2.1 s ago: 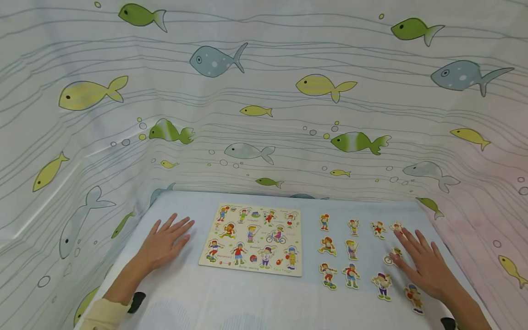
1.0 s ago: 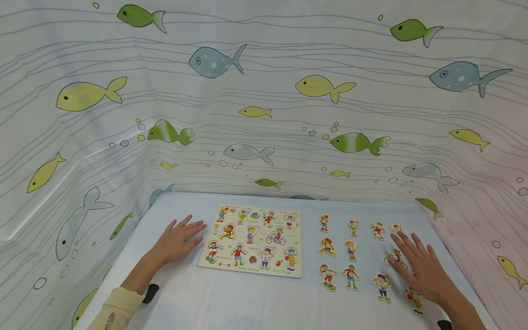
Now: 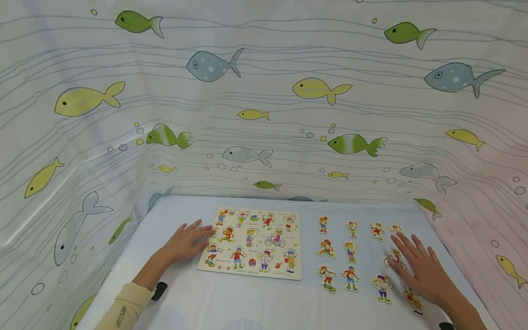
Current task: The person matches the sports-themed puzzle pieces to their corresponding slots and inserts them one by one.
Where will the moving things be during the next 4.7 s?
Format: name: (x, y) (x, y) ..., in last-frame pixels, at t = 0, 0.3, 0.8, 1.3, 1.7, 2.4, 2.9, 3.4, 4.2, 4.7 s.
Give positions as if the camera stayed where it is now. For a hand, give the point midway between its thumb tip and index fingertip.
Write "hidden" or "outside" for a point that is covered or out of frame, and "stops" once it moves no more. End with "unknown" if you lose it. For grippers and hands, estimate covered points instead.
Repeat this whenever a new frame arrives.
right hand: (386, 250) (386, 249) (381, 246) (373, 241) (366, 238) (354, 232) (347, 227) (340, 226) (330, 223) (326, 221)

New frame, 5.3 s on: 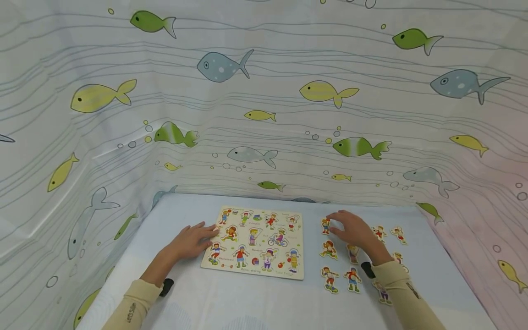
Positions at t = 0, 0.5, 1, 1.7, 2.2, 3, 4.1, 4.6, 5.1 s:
puzzle piece of child in orange top and blue trousers: (326, 225) (326, 225) (326, 225) (327, 227) (327, 226) (323, 222) (298, 217) (288, 220) (273, 219)
right hand: (325, 225) (324, 226) (323, 227) (321, 228) (321, 228) (318, 222) (294, 217) (281, 220) (266, 220)

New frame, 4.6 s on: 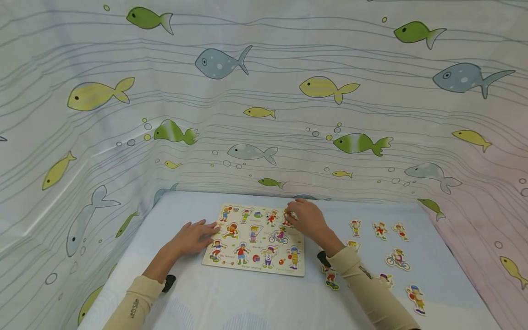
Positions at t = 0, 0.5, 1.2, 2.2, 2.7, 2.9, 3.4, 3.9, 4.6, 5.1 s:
puzzle piece of child in orange top and blue trousers: (288, 217) (273, 217) (255, 218) (243, 216) (233, 215) (230, 215) (224, 215) stops
right hand: (281, 217) (266, 218) (248, 218) (236, 217) (227, 216) (224, 216) (219, 216) stops

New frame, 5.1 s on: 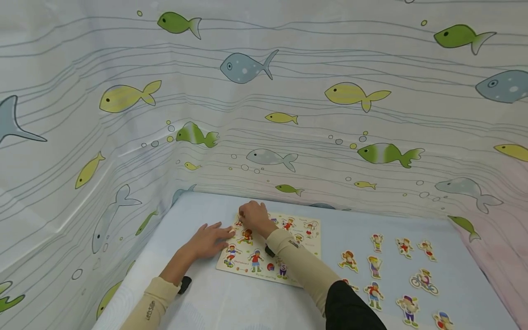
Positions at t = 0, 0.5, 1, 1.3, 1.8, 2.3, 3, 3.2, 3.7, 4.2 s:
right hand: (235, 219) (238, 214) (239, 212) (245, 215) (254, 219) (262, 224) (279, 229) (283, 230) (296, 229) (310, 229)

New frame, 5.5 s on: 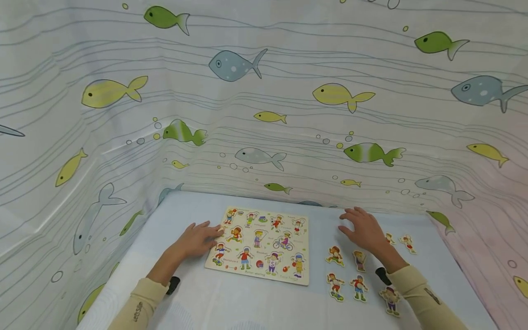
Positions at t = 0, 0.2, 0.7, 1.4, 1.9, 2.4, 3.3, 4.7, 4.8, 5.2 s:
puzzle piece of child in green top: (362, 238) (362, 238) (362, 238) (362, 237) (361, 236) (357, 234) (347, 227) (292, 221) (288, 220) (278, 220)
right hand: (337, 225) (343, 225) (355, 230) (359, 239) (359, 239) (354, 235) (343, 229) (286, 222) (283, 222) (273, 221)

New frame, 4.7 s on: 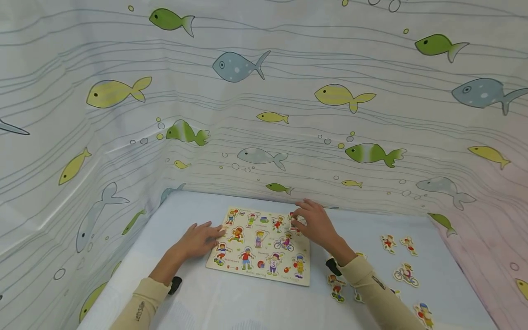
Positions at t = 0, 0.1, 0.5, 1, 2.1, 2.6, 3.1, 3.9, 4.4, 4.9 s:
puzzle piece of child in green top: (294, 221) (290, 220) (279, 220) (269, 218) (255, 219) stops
right hand: (288, 222) (285, 222) (275, 221) (264, 219) (248, 219) (246, 221) (246, 222) (246, 219) (252, 217) (255, 218)

